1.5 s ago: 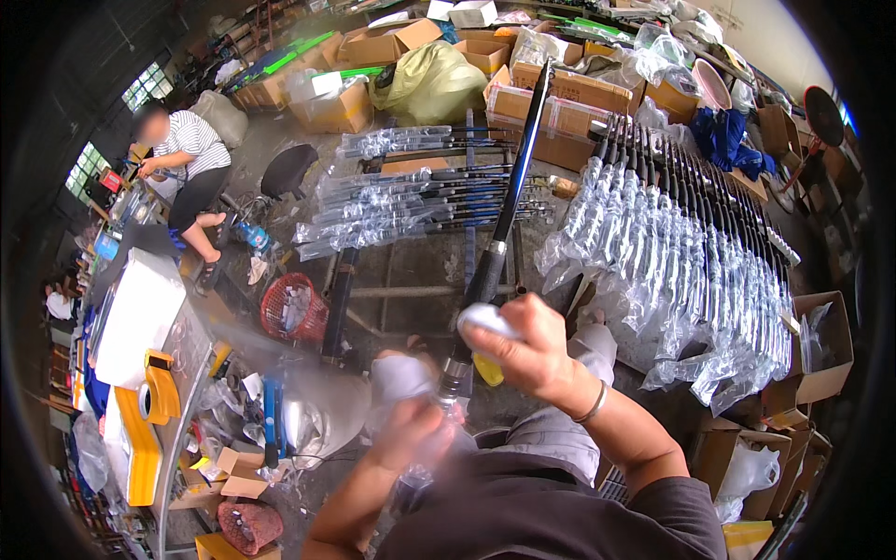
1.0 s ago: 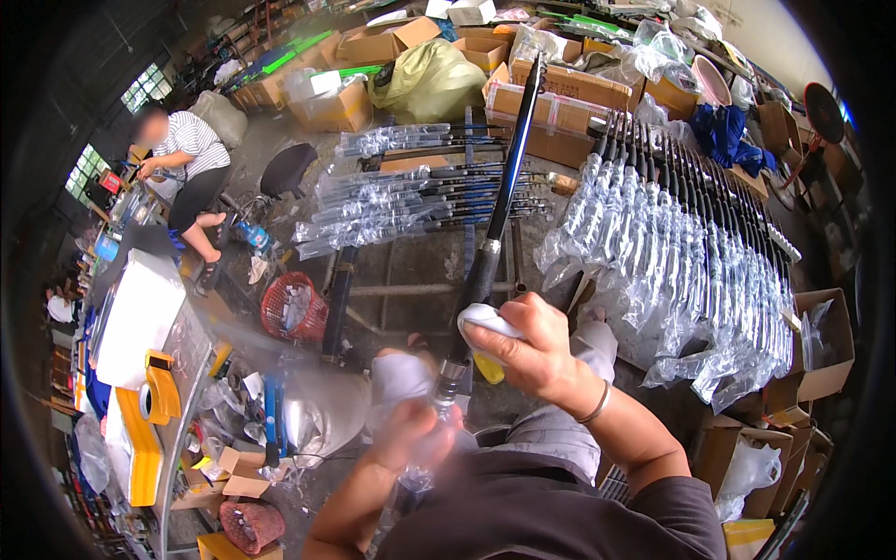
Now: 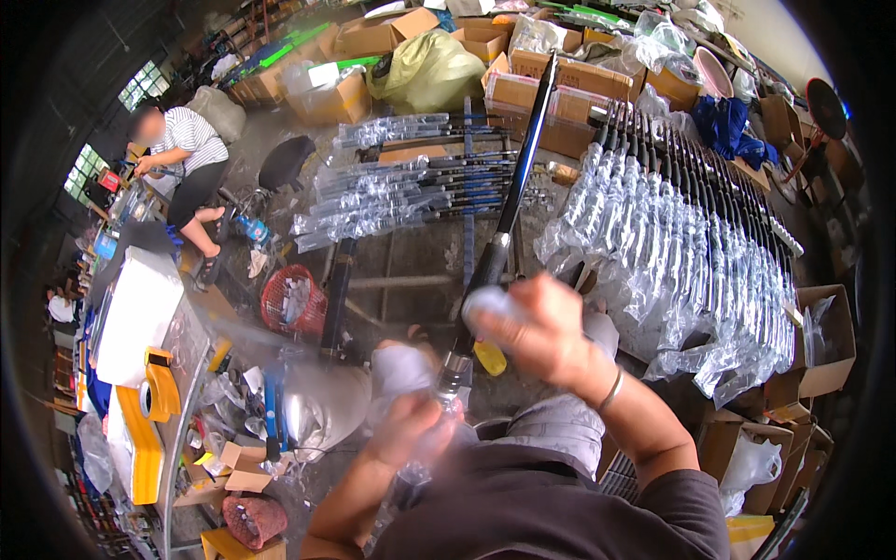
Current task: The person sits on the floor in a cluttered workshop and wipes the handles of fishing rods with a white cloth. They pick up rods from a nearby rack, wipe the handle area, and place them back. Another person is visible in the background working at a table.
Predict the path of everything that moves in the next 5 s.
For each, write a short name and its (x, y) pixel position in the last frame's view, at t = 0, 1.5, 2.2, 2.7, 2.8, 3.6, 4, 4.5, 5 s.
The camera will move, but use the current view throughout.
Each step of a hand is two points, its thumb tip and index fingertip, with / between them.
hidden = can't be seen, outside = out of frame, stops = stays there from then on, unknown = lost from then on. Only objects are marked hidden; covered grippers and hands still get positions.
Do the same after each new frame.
white cloth: (487, 307) (533, 269) (498, 308) (533, 271) (524, 275) (472, 303) (515, 270) (521, 272) (560, 266)
black and blue fishing rod: (487, 273) (494, 290) (502, 280) (487, 296) (484, 299) (483, 279) (475, 299) (481, 304) (482, 297)
left hand: (431, 409)/(453, 415) (448, 401)/(447, 391) (441, 392)/(430, 370) (424, 385)/(417, 365) (422, 383)/(415, 364) (406, 373)/(399, 359) (413, 384)/(402, 370) (432, 398)/(418, 379) (451, 406)/(442, 386)
right hand: (499, 331)/(479, 313) (521, 300)/(510, 276) (516, 324)/(498, 295) (521, 311)/(503, 279) (518, 315)/(500, 283) (476, 342)/(465, 297) (512, 303)/(495, 263) (519, 300)/(502, 265) (558, 278)/(549, 248)

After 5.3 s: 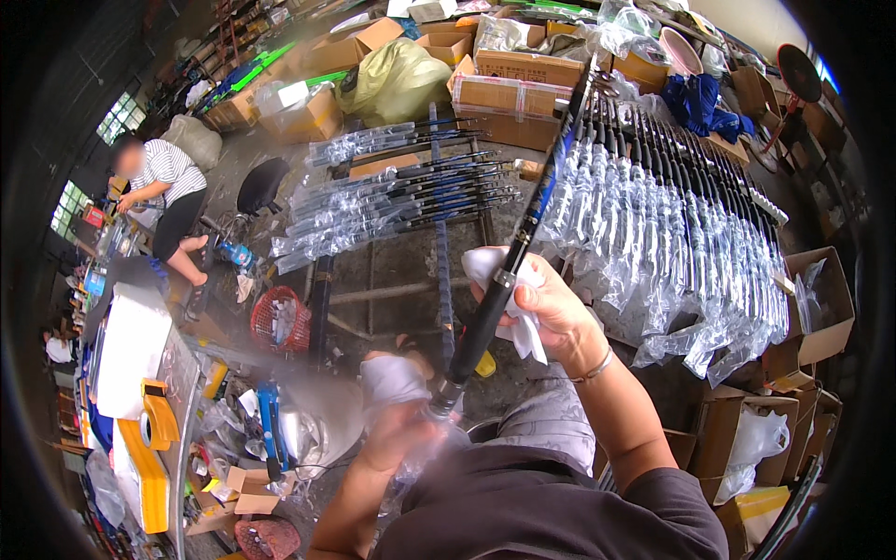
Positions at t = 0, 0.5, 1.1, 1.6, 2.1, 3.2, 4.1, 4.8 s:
white cloth: (512, 291) (521, 290) (511, 303) (515, 306) (515, 316) (453, 281) (487, 235) (485, 266)
black and blue fishing rod: (483, 319) (474, 305) (459, 297) (427, 288) (430, 294) (436, 305) (449, 323) (454, 324)
left hand: (432, 428)/(447, 412) (428, 400)/(428, 386) (396, 380)/(387, 358) (408, 385)/(396, 362) (419, 399)/(417, 369) (428, 402)/(419, 382) (431, 422)/(423, 399) (436, 420)/(431, 400)
right hand: (523, 292)/(475, 264) (508, 273)/(486, 263) (501, 282)/(489, 271) (517, 290)/(492, 273) (530, 279)/(495, 284) (458, 318)/(436, 289) (495, 265)/(472, 238) (495, 280)/(479, 256)

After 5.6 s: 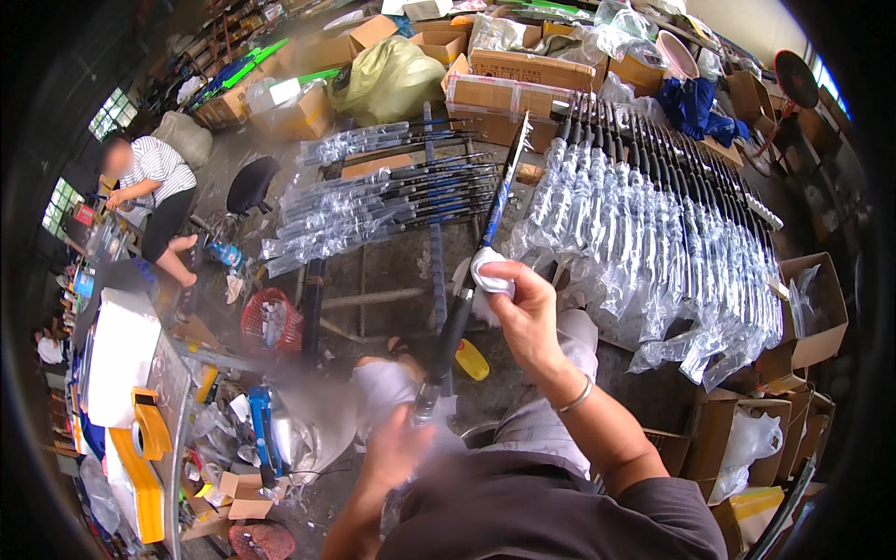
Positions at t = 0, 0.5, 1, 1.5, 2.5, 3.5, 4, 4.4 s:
white cloth: (489, 277) (514, 224) (499, 290) (421, 368) (447, 356) (457, 341) (455, 350) (474, 340)
black and blue fishing rod: (451, 333) (436, 334) (430, 280) (436, 271) (436, 275) (445, 284) (428, 283) (401, 287)
left hand: (431, 428)/(426, 415) (402, 415)/(386, 400) (417, 384)/(410, 377) (428, 384)/(421, 374) (407, 391)/(441, 401) (433, 385)/(443, 390) (401, 385)/(433, 398) (381, 388)/(413, 398)
right hand: (507, 282)/(493, 254) (530, 235)/(510, 203) (511, 298)/(492, 265) (439, 383)/(412, 364) (445, 370)/(458, 357) (450, 330)/(448, 314) (460, 311)/(443, 312) (492, 289)/(447, 289)

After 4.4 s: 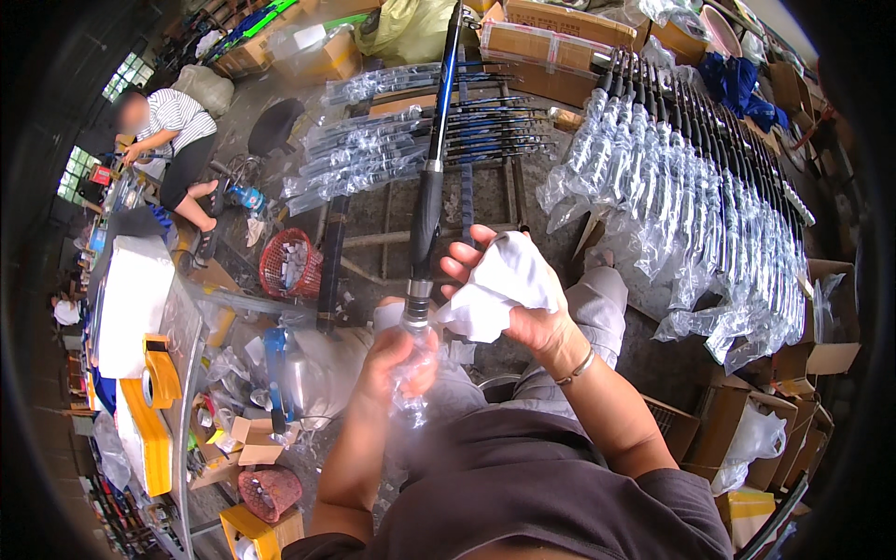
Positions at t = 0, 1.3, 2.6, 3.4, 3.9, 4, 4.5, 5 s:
white cloth: (501, 286) (539, 305) (512, 332) (611, 336) (775, 371) (785, 358) (789, 324) (790, 323)
black and blue fishing rod: (426, 224) (383, 199) (413, 146) (620, 133) (812, 288) (811, 281) (808, 263) (807, 269)
left hand: (398, 333)/(432, 345) (421, 277)/(423, 281) (476, 230)/(463, 229) (619, 268)/(597, 215) (601, 363)/(622, 337) (603, 359)/(623, 336) (598, 353)/(618, 334) (597, 353)/(615, 335)
right hand: (523, 232)/(476, 229) (529, 295)/(524, 282) (494, 351)/(508, 326) (598, 349)/(607, 328) (770, 364)/(781, 361) (780, 356)/(790, 353) (783, 317)/(792, 316) (780, 317)/(791, 316)

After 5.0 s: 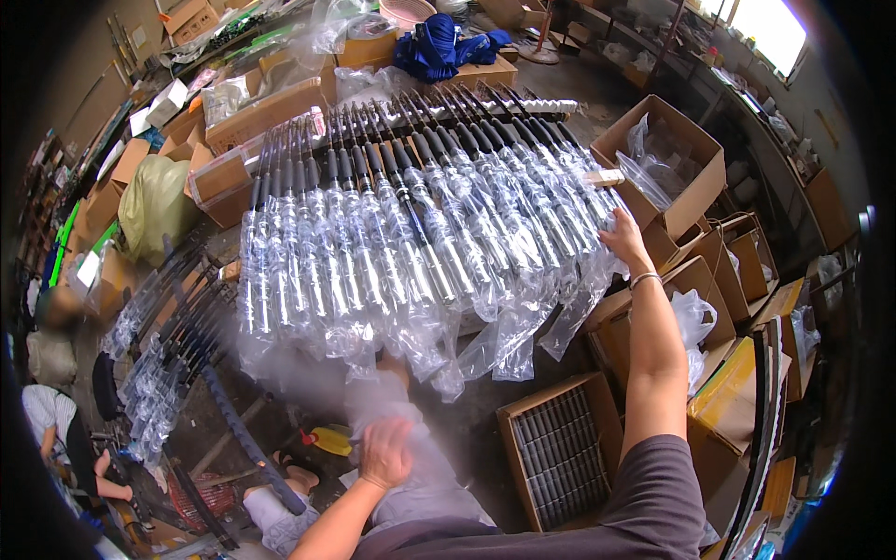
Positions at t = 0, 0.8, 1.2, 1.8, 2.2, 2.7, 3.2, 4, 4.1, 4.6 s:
white cloth: (614, 227) (612, 225) (610, 228) (628, 256) (626, 273) (493, 408) (374, 414) stops
left hand: (406, 450)/(409, 424) (402, 449)/(405, 424) (404, 449)/(406, 425) (408, 446)/(410, 426) (407, 446)/(410, 425) (415, 441)/(414, 421) (335, 491)/(324, 478) (209, 431)/(199, 423) (186, 396)/(180, 389) (171, 341)/(167, 333)
right hand: (598, 232)/(612, 217) (598, 227)/(613, 217) (598, 229)/(612, 217) (617, 236)/(624, 232) (622, 258)/(630, 255) (487, 382)/(490, 374) (368, 373)/(347, 391) (372, 376)/(356, 390) (376, 375)/(360, 391) (381, 377)/(363, 398)

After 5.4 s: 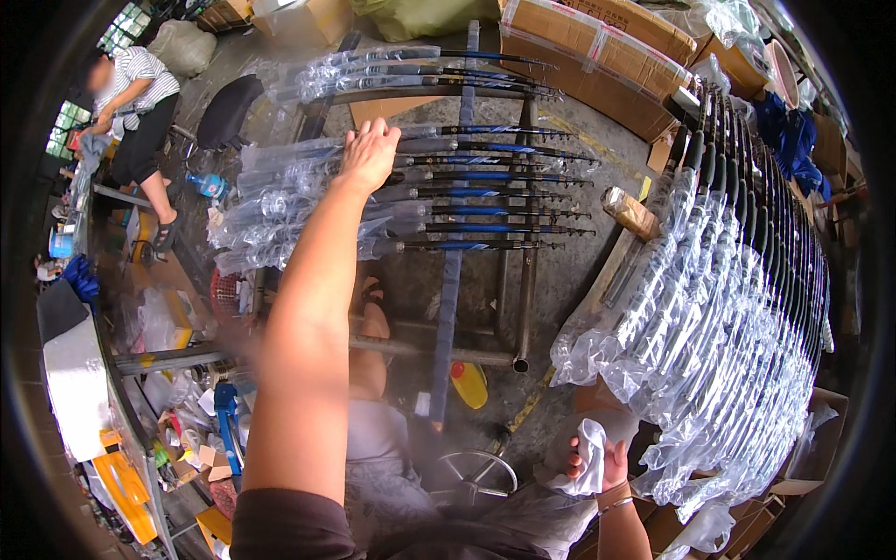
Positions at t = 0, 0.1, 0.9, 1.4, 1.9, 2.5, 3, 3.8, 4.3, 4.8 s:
white cloth: (587, 459) (587, 459) (579, 442) (573, 433) (560, 457) outside (230, 557) outside outside outside
black and blue fishing rod: (427, 146) (424, 148) hidden (214, 532) (271, 544) (247, 516) (216, 531) (221, 528) (171, 535) (141, 558)
left hand: (386, 152)/(391, 140) (382, 151)/(387, 139) (75, 232)/(79, 221) (265, 506)/(256, 499) (343, 549)/(351, 535) (323, 528)/(300, 509) (294, 535)/(265, 524) (295, 540)/(283, 522) (282, 556)/(282, 547) outside/(254, 559)
right hand: (628, 440)/(585, 428) (628, 439)/(585, 427) (617, 417)/(580, 406) (605, 407)/(571, 406) (572, 442)/(562, 428) outside outside outside outside outside/(297, 532)

